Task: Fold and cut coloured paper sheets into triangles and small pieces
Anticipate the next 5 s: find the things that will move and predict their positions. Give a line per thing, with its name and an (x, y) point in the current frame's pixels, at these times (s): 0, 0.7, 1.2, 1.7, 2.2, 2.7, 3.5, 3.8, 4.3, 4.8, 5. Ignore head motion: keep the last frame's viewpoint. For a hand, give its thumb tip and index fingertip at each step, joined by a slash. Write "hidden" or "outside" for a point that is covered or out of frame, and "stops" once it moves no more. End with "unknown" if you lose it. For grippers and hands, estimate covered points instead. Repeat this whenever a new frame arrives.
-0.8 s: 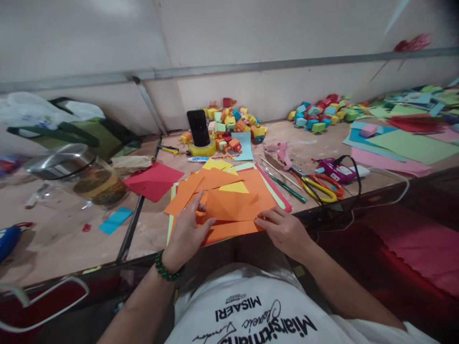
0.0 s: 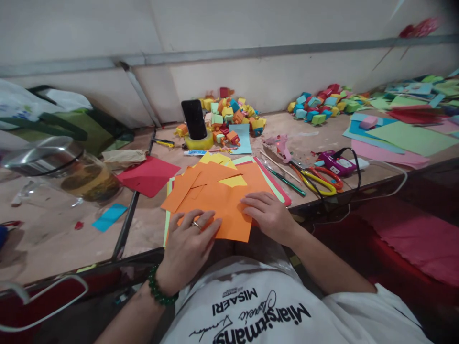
orange origami paper sheet: (221, 211) (228, 203) (231, 197) (224, 213) (229, 201) (233, 192) (228, 200) stops
left hand: (207, 229)/(222, 222) (206, 207)/(207, 209) (209, 201)/(208, 184) (214, 219)/(229, 214) (215, 208)/(209, 187) (202, 204)/(208, 206) (227, 234)/(228, 222) (228, 237)/(231, 225) (231, 234)/(233, 222) (235, 237)/(236, 227) (237, 237)/(236, 229)
right hand: (251, 209)/(242, 213) (244, 214)/(242, 200) (249, 204)/(257, 175) (242, 219)/(235, 217) (265, 212)/(254, 217) (255, 203)/(249, 200) (247, 215)/(245, 218) (239, 205)/(248, 207) (237, 205)/(244, 206) (238, 205)/(245, 205) (236, 209)/(238, 194)

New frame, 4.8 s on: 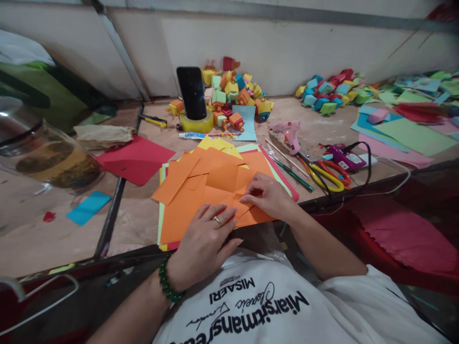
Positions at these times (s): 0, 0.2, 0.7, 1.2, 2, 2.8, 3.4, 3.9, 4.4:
left hand: (239, 235)/(239, 223) (243, 235)/(240, 226) (239, 233)/(237, 229) (240, 226)/(241, 227) (236, 212)/(237, 218) (224, 222)/(226, 209) (229, 226)/(223, 206) (227, 240)/(228, 224) (230, 236)/(233, 223)
right hand: (241, 198)/(249, 199) (239, 202)/(242, 186) (259, 198)/(257, 176) (252, 212)/(241, 218) (272, 202)/(258, 200) (241, 213)/(241, 215) (252, 214)/(240, 217) (239, 199)/(244, 200) (233, 197)/(240, 198)

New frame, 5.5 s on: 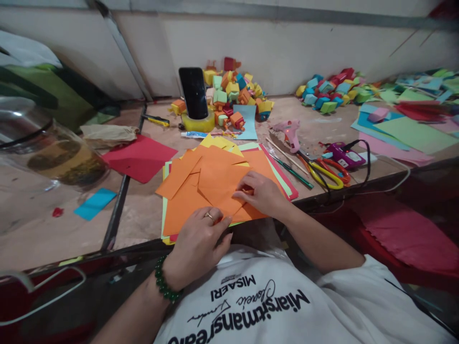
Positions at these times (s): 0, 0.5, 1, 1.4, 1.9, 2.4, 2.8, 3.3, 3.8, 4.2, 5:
orange origami paper sheet: (222, 187) (225, 189) (227, 187) (227, 187) (232, 190) (235, 192) (231, 196) (229, 196) stops
left hand: (228, 231)/(232, 221) (228, 229)/(232, 221) (230, 229)/(230, 225) (234, 213)/(231, 214) (222, 217)/(231, 220) (201, 193)/(216, 191) (226, 223)/(226, 211) (222, 226)/(225, 214) (216, 226)/(227, 215) (218, 227)/(226, 219) (221, 228)/(225, 224)
right hand: (233, 197)/(238, 193) (245, 198)/(244, 172) (267, 182)/(253, 180) (261, 196)/(249, 198) (268, 195)/(250, 186) (266, 199)/(254, 202) (248, 213)/(234, 211) (242, 199)/(246, 202) (240, 198)/(245, 201) (240, 198)/(245, 201) (232, 210)/(240, 180)

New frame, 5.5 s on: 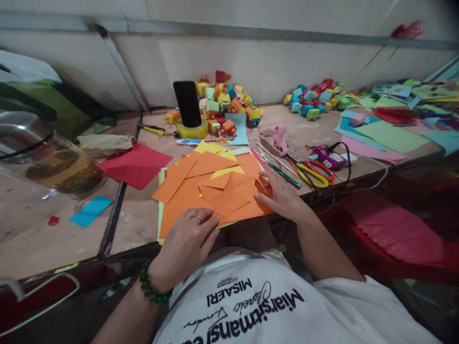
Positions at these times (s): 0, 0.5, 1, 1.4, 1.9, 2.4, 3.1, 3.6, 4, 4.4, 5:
left hand: (216, 226)/(220, 223) (214, 216)/(216, 221) (207, 204)/(214, 206) (196, 204)/(207, 194) (219, 219)/(219, 207) (218, 228)/(220, 218) (220, 228)/(225, 216) (219, 227)/(222, 222) (218, 229)/(227, 221) (224, 226)/(230, 213) (226, 226)/(230, 217)
right hand: (258, 190)/(258, 177) (256, 200)/(244, 204) (260, 196)/(243, 191) (239, 201)/(237, 206) (244, 207)/(237, 212) (233, 200)/(237, 202) (229, 197)/(234, 198) (228, 197)/(234, 198) (227, 197)/(235, 197) (227, 203)/(230, 187) (246, 197)/(241, 170)

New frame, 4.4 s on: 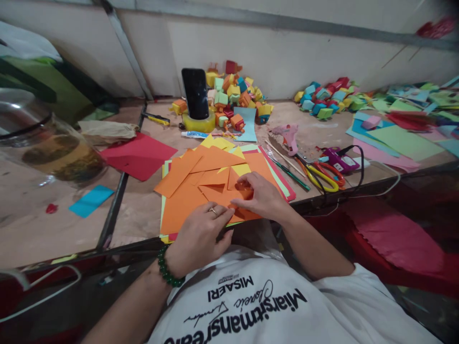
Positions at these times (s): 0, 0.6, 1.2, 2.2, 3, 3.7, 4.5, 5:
orange origami paper sheet: (224, 192) (225, 191) (226, 191) (226, 187) (222, 186) (217, 186) (208, 149) (202, 155)
left hand: (230, 226)/(235, 212) (231, 226)/(235, 217) (230, 226)/(234, 218) (244, 225)/(239, 202) (235, 204)/(227, 202) (218, 179)/(212, 159) (203, 146)/(206, 150) (202, 146)/(204, 146)
right hand: (232, 201)/(236, 184) (252, 196)/(249, 167) (252, 190)/(252, 164) (247, 192)/(247, 167) (240, 191)/(245, 196) (224, 182)/(227, 173) (207, 153)/(207, 147) (206, 154)/(205, 152)

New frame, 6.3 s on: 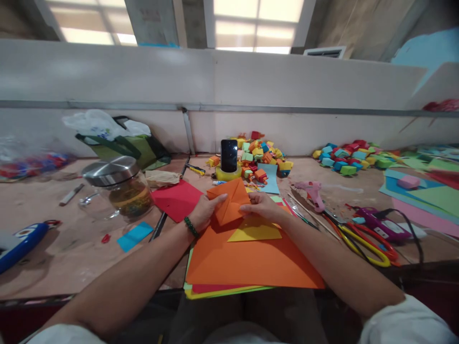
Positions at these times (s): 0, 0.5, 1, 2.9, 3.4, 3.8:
orange origami paper sheet: (229, 202) (238, 230) (239, 229) (242, 232) (243, 224) (239, 232)
left hand: (231, 194)/(230, 190) (245, 224)/(239, 222) (240, 204)/(236, 217) (243, 214)/(233, 221) (241, 212)/(229, 218) (241, 210)/(223, 217)
right hand: (239, 209)/(237, 206) (243, 203)/(242, 204) (240, 208)/(245, 210) (239, 204)/(244, 209) (244, 195)/(249, 200) (238, 203)/(243, 208)

